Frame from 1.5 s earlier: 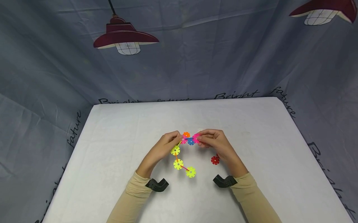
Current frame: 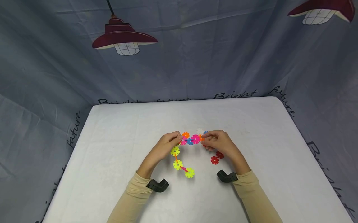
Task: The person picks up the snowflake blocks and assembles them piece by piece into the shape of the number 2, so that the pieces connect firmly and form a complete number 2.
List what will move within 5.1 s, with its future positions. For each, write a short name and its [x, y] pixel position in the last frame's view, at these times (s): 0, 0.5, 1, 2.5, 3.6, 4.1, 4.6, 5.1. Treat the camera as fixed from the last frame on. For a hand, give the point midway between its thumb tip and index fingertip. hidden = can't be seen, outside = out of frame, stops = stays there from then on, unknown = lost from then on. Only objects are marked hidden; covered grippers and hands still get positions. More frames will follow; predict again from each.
red snowflake block: [205, 145] [205, 143] [205, 143] [201, 136] [199, 138] [197, 136] stops
right hand: [205, 141] [208, 145] [209, 145] [205, 138] [202, 142] [199, 138] [196, 146] [194, 147]

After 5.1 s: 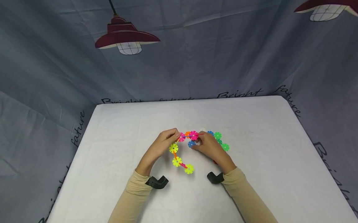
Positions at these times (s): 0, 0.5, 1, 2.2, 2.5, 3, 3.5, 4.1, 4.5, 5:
multicolored snowflake block chain: [174, 148] [174, 149] [174, 147] [173, 147] [173, 145] [174, 145] [170, 144] stops
pink snowflake block: [194, 136] [194, 135] [193, 133] [193, 134] [192, 134] [193, 134] [188, 130] [186, 129] stops
red snowflake block: [200, 136] [200, 135] [200, 131] [200, 134] [199, 135] [199, 134] [195, 130] stops
blue snowflake block: [191, 144] [198, 146] [207, 133] [206, 134] [205, 134] [205, 133] [201, 130] [198, 128] stops
orange snowflake block: [188, 134] [188, 134] [188, 134] [188, 134] [188, 134] [188, 134] [188, 134] [188, 134] [188, 138] [205, 133]
left hand: [181, 138] [181, 139] [182, 137] [182, 138] [183, 136] [183, 136] [179, 134] [176, 133] stops
right hand: [197, 147] [200, 145] [208, 131] [207, 132] [206, 132] [206, 131] [207, 128] [192, 135] [191, 138] [207, 134]

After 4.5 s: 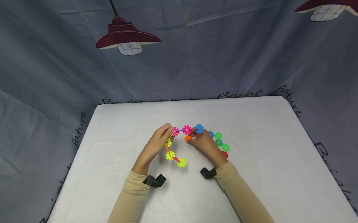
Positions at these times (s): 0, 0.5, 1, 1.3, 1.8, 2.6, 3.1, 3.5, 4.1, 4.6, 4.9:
multicolored snowflake block chain: [168, 143] [168, 143] [169, 143] [169, 144] [168, 144] [169, 144] [169, 144] [169, 144] [164, 160] stops
pink snowflake block: [187, 130] [186, 129] [187, 130] [187, 130] [187, 131] [188, 132] [187, 133] [188, 132] [181, 147] stops
red snowflake block: [194, 129] [193, 128] [193, 129] [193, 130] [194, 130] [194, 133] [194, 133] [194, 133] [187, 144] stops
blue snowflake block: [199, 129] [199, 128] [199, 128] [200, 130] [200, 130] [201, 132] [200, 133] [201, 133] [193, 142] stops
orange snowflake block: [189, 138] [205, 133] [209, 129] [209, 130] [209, 131] [209, 133] [209, 133] [210, 132] [202, 140] stops
left hand: [177, 133] [176, 133] [177, 133] [177, 134] [177, 134] [178, 135] [178, 135] [178, 135] [188, 144] stops
right hand: [192, 138] [208, 134] [213, 132] [212, 132] [212, 132] [212, 135] [211, 136] [212, 135] [204, 143] stops

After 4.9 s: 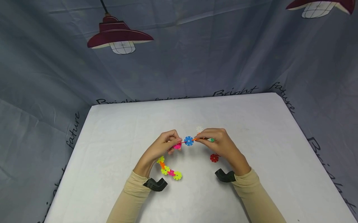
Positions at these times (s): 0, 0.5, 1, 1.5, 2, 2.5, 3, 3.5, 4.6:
blue snowflake block: [189, 141] [188, 141] [187, 141] [187, 140] [184, 138] stops
orange snowflake block: [197, 139] [197, 140] [195, 139] [194, 140] [192, 136] stops
right hand: [199, 142] [199, 143] [198, 142] [197, 142] [202, 137] [205, 141] [203, 132] [201, 131] [199, 133]

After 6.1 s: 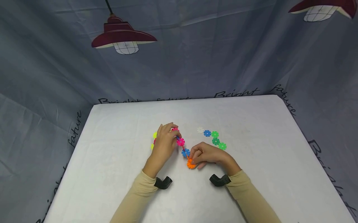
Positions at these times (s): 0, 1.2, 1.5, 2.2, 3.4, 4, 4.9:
multicolored snowflake block chain: [173, 131] [177, 132] [176, 132] [178, 122] [178, 120] stops
red snowflake block: [183, 147] [183, 154] [183, 154] [181, 143] [181, 140] stops
blue snowflake block: [186, 153] [183, 159] [183, 159] [180, 148] [180, 145] stops
orange snowflake block: [189, 159] [183, 166] [183, 166] [179, 153] [179, 150] stops
orange snowflake block: [191, 164] [183, 172] [183, 172] [178, 159] [178, 156] stops
dark green snowflake block: [216, 141] [216, 141] [215, 140] [199, 144] [183, 151] stops
left hand: [180, 138] [183, 141] [182, 171] [180, 160] [179, 155] stops
right hand: [194, 163] [212, 142] [220, 140] [204, 146] [187, 153] stops

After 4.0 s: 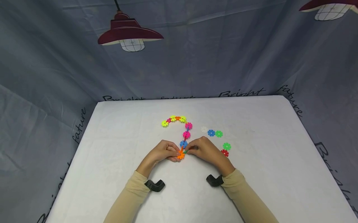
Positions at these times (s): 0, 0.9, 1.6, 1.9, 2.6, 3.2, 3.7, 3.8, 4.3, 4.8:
light green snowflake block: [227, 146] [227, 146] [226, 146] [226, 146] [196, 144] [189, 144] [188, 146] stops
right hand: [189, 153] [188, 153] [229, 146] [230, 148] [200, 143] [195, 143] [192, 146] [192, 146] [192, 146] [201, 136]

